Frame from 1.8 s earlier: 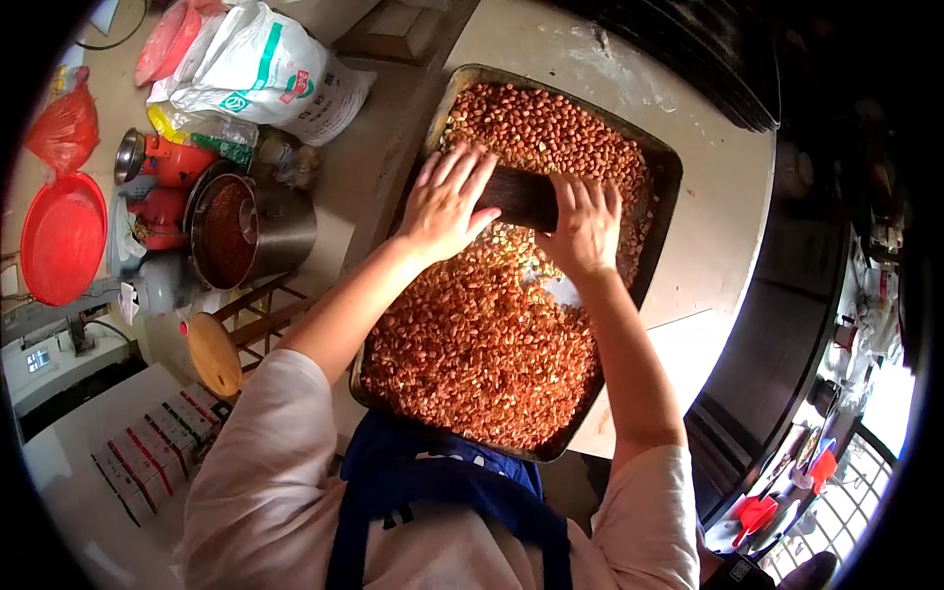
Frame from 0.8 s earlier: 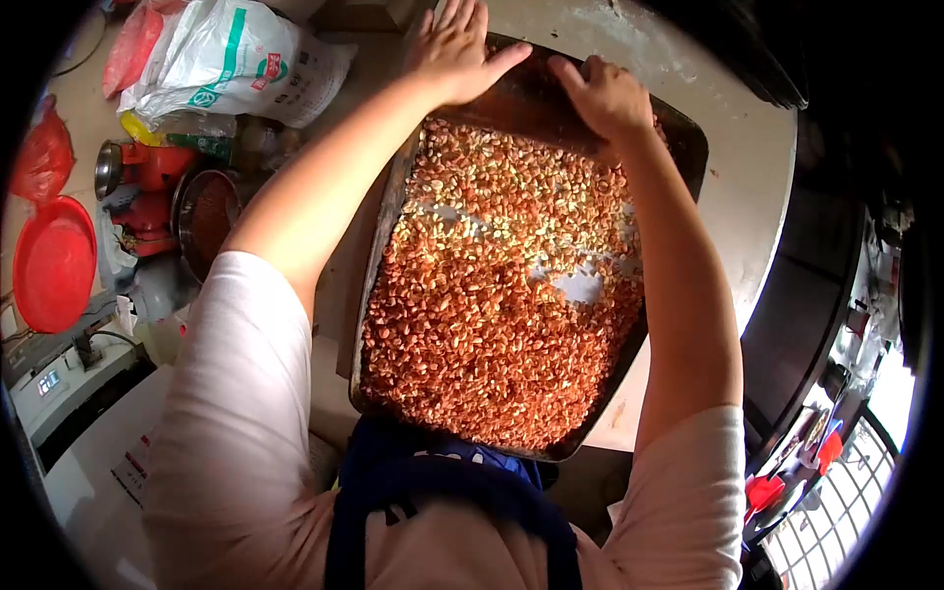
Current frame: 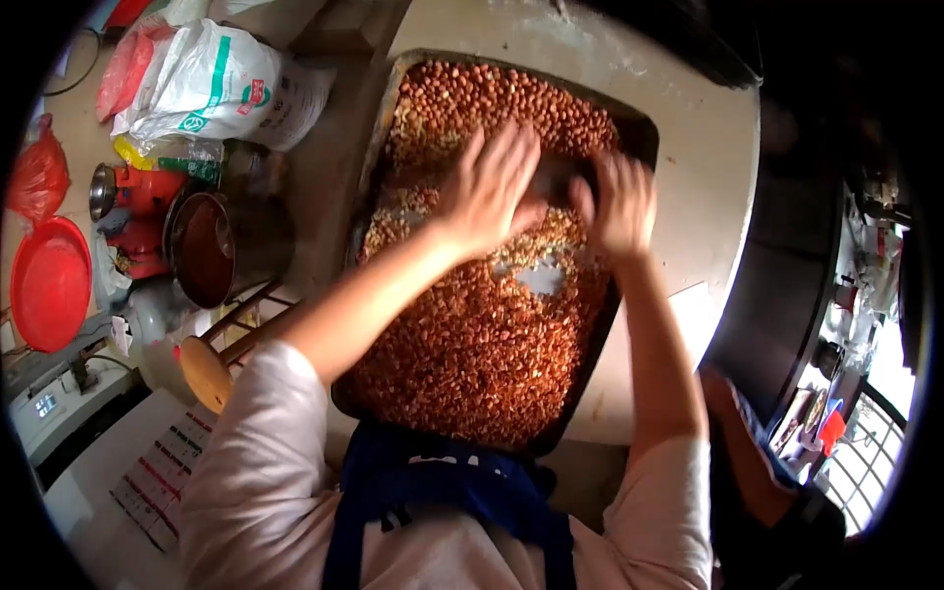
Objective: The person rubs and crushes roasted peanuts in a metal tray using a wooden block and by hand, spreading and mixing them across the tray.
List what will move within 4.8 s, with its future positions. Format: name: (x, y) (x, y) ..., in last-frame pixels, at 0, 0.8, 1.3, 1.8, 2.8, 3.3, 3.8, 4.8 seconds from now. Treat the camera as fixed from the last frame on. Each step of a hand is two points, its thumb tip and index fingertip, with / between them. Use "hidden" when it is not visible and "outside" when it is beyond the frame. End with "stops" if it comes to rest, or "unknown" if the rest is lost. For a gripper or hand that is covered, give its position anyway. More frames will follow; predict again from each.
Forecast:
dark wooden rolling pin: (546, 180) (552, 214) (545, 216) (544, 195) (428, 329) (479, 191) (482, 210) (482, 210)
rectangular metal tray: (490, 248) (490, 248) (490, 248) (490, 248) (490, 248) (490, 248) (490, 253) (476, 275)
roasted peanuts: (484, 273) (484, 273) (484, 273) (484, 273) (469, 257) (482, 286) (494, 296) (494, 296)
left hand: (544, 209)/(533, 134) (532, 285)/(532, 209) (534, 283)/(518, 202) (533, 236)/(546, 174) (419, 369)/(396, 294) (482, 229)/(499, 158) (352, 259)/(343, 260) (503, 415)/(505, 413)
right hand: (573, 178)/(598, 149) (568, 242)/(597, 205) (573, 246)/(605, 203) (605, 172)/(600, 166) (401, 218)/(388, 171) (450, 369)/(444, 331) (564, 419)/(581, 404) (599, 214)/(609, 184)

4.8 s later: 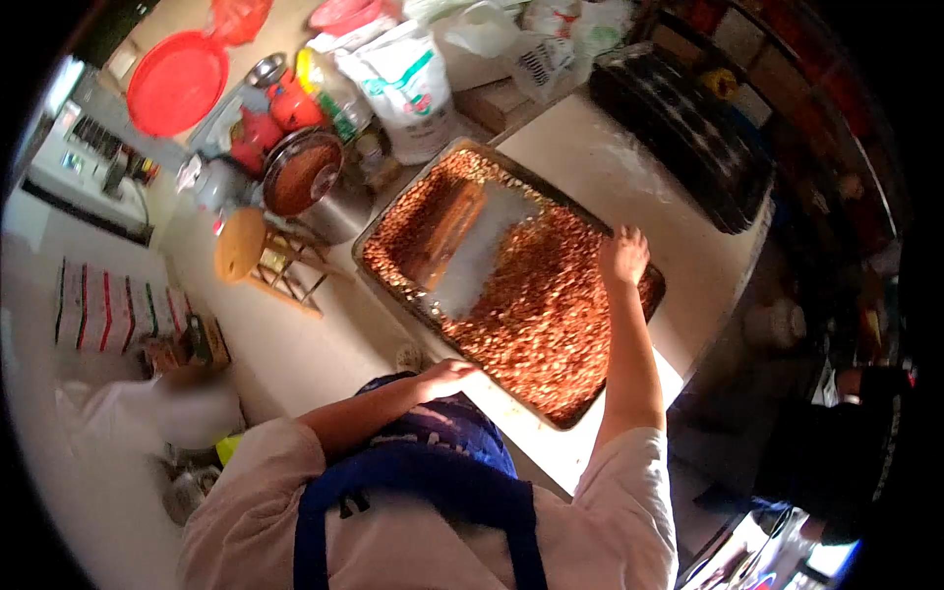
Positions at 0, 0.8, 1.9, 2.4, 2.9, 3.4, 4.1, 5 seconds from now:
dark wooden rolling pin: (447, 236) (464, 234) (457, 218) (463, 212) (472, 211) (471, 211) (456, 219) (424, 213)
roasted peanuts: (524, 291) (519, 260) (506, 260) (510, 248) (517, 265) (517, 263) (510, 257) (510, 257)
left hand: (477, 364)/(475, 375) (416, 247)/(410, 205) (349, 222)/(367, 209) (423, 218)/(414, 189) (467, 170)/(454, 149) (476, 180)/(474, 154) (409, 211)/(417, 192) (437, 210)/(435, 177)
right hand: (604, 244)/(615, 232) (452, 268)/(465, 246) (386, 278)/(378, 265) (438, 239)/(447, 216) (463, 244)/(479, 220) (464, 246)/(483, 220) (449, 258)/(488, 221) (453, 209)/(491, 202)

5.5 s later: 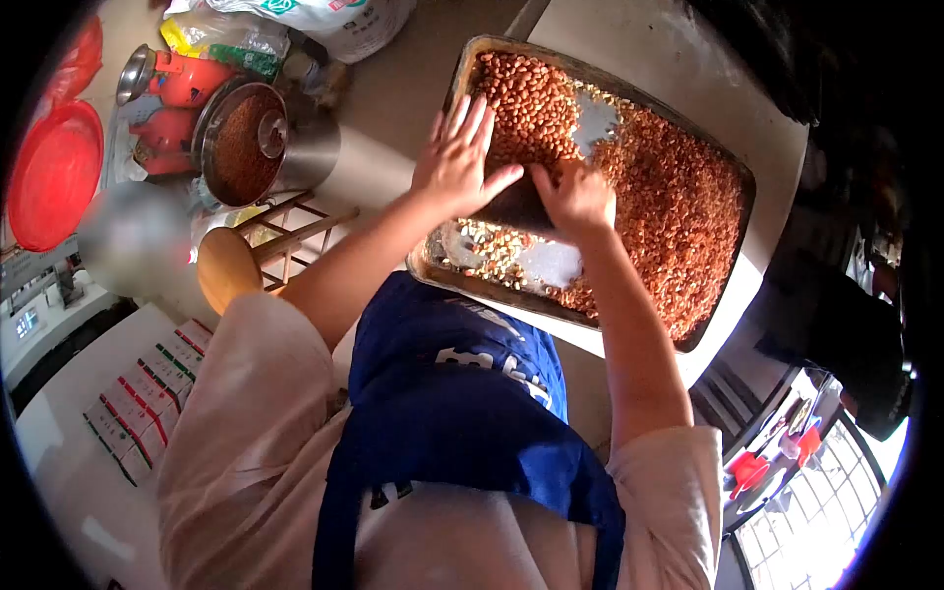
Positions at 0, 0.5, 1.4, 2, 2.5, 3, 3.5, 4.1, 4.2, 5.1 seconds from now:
dark wooden rolling pin: (516, 202) (504, 233) (518, 203) (524, 168) (524, 202) (544, 121) (536, 142) (533, 159) (533, 169) (534, 234)
left hand: (515, 172)/(486, 109) (475, 253)/(493, 195) (508, 240)/(494, 170) (522, 192)/(510, 121) (486, 235)/(506, 178) (534, 88)/(500, 31) (524, 143)/(505, 83) (495, 182)/(525, 125) (495, 194)/(521, 137) (529, 116)/(514, 75)
right hand: (532, 173)/(559, 182) (522, 264)/(538, 205) (525, 223)/(554, 184) (542, 153)/(571, 141) (532, 241)/(554, 191) (554, 92)/(593, 66) (545, 138)/(572, 124) (541, 191)/(574, 135) (546, 195)/(572, 148) (575, 125)/(577, 107)

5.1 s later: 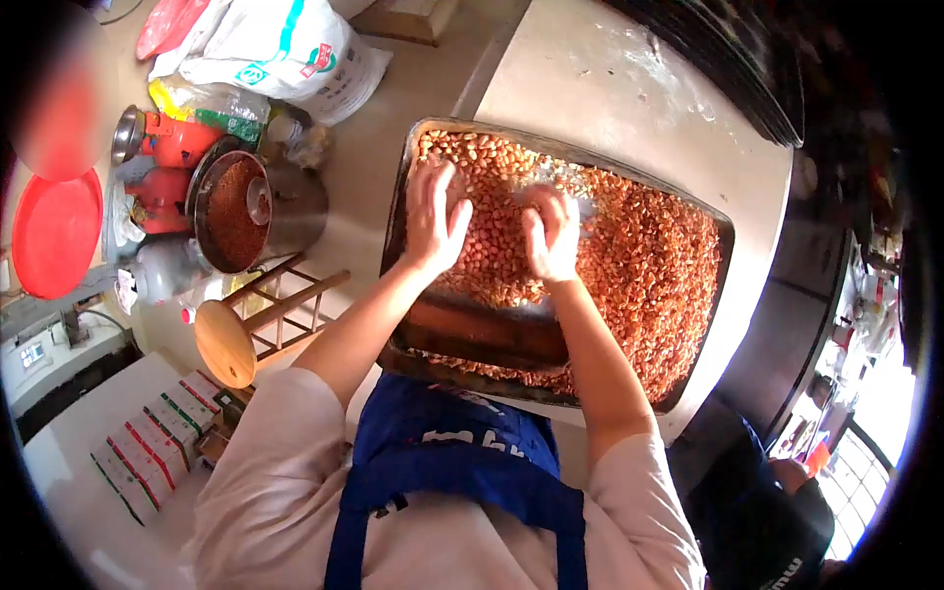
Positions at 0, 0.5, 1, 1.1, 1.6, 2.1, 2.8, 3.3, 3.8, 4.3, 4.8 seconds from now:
dark wooden rolling pin: (481, 330) (481, 330) (481, 330) (481, 330) (481, 330) (481, 330) (489, 314) (471, 330) (478, 298) (482, 260) (480, 256)
roasted peanuts: (572, 265) (568, 261) (566, 261) (567, 260) (563, 259) (571, 268) (558, 279) stops
left hand: (476, 205)/(456, 164) (490, 177)/(491, 150) (494, 209)/(488, 164) (483, 207)/(474, 161) (471, 219)/(447, 174) (498, 222)/(484, 162) (480, 318)/(457, 249) (461, 355)/(453, 292) (477, 298)/(464, 228) (462, 282)/(463, 216) (476, 267)/(452, 193)
right hand: (522, 211)/(526, 188) (503, 177)/(507, 154) (509, 187)/(503, 167) (509, 186)/(504, 162) (515, 195)/(518, 160) (496, 211)/(496, 165) (513, 302)/(546, 259) (493, 332)/(519, 305) (498, 278)/(537, 252) (489, 288)/(514, 230) (497, 257)/(528, 228)

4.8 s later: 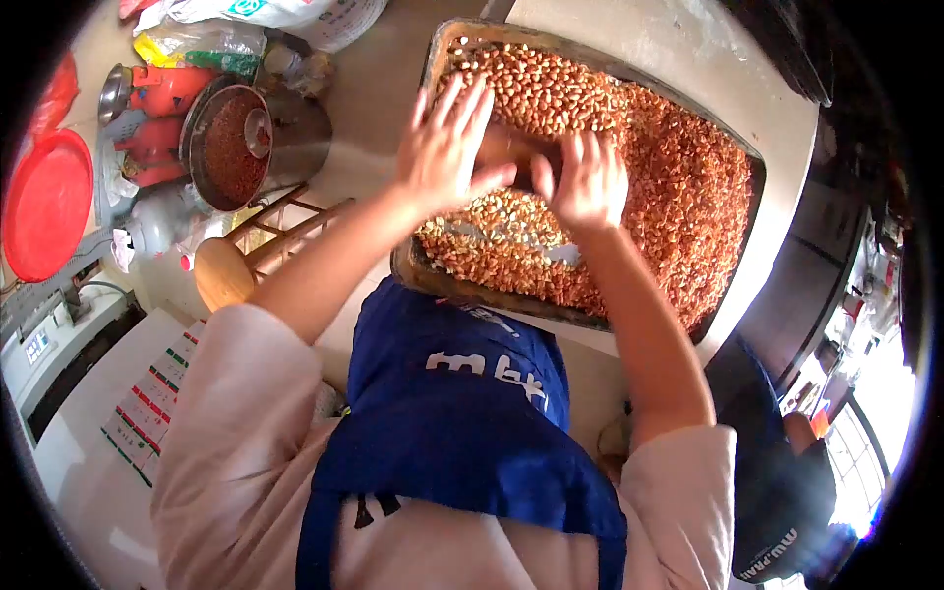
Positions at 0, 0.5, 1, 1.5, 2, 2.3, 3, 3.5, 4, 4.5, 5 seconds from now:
dark wooden rolling pin: (516, 158) (525, 118) (511, 161) (517, 168) (516, 232) (507, 217) (516, 197) (517, 138) (526, 117) (523, 138) (529, 84)
left hand: (513, 168)/(487, 88) (524, 65)/(482, 4) (507, 188)/(489, 111) (483, 198)/(507, 131) (471, 253)/(507, 195) (481, 272)/(486, 215) (500, 246)/(494, 173) (521, 128)/(486, 54) (483, 142)/(514, 78) (517, 171)/(495, 91) (531, 59)/outside
right hand: (534, 161)/(567, 132) (551, 76)/(581, 83) (532, 167)/(561, 143) (546, 168)/(564, 147) (543, 116)/(552, 83) (558, 255)/(570, 214) (535, 211)/(562, 174) (532, 104)/(566, 109) (540, 152)/(558, 90) (540, 157)/(571, 114) (548, 56)/(582, 61)

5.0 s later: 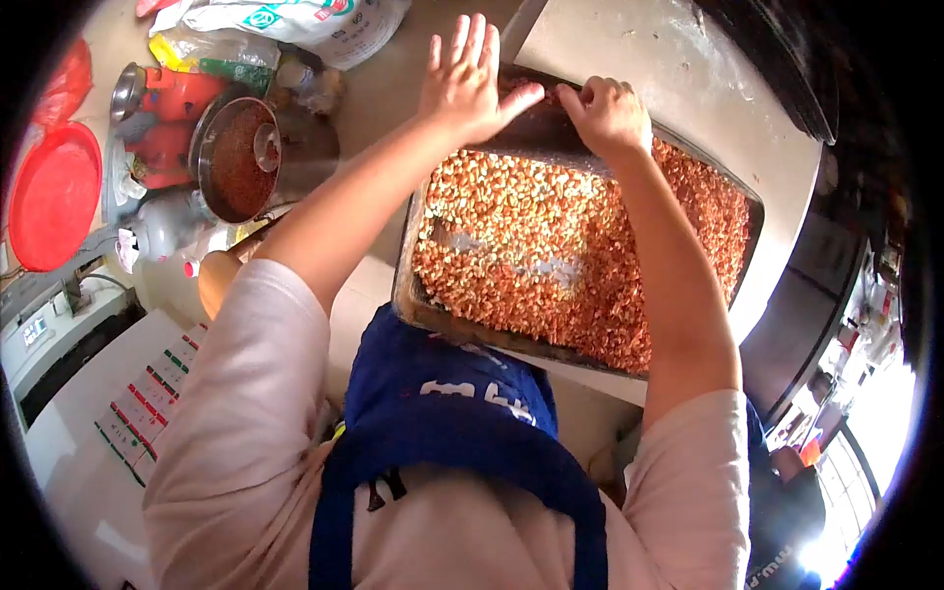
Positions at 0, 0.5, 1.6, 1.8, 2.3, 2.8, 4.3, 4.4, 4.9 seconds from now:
dark wooden rolling pin: (534, 130) (532, 159) (519, 197) (530, 153) (515, 267) (515, 267) (515, 267) (514, 277) (521, 201)
roasted peanuts: (586, 227) (586, 227) (586, 227) (586, 227) (603, 225) (611, 224) (618, 237) (606, 244) (606, 244)
left hand: (537, 108)/(493, 34) (529, 139)/(492, 70) (477, 211)/(497, 147) (485, 175)/(503, 114) (506, 130)/(486, 93) (529, 129)/(533, 103) (514, 249)/(508, 186) (490, 301)/(488, 239) (526, 174)/(493, 100)
right hand: (554, 102)/(587, 107) (551, 135)/(592, 113) (543, 237)/(560, 167) (559, 196)/(569, 122) (598, 163)/(611, 146) (553, 136)/(554, 110) (560, 226)/(569, 192) (555, 283)/(575, 243) (562, 169)/(597, 142)

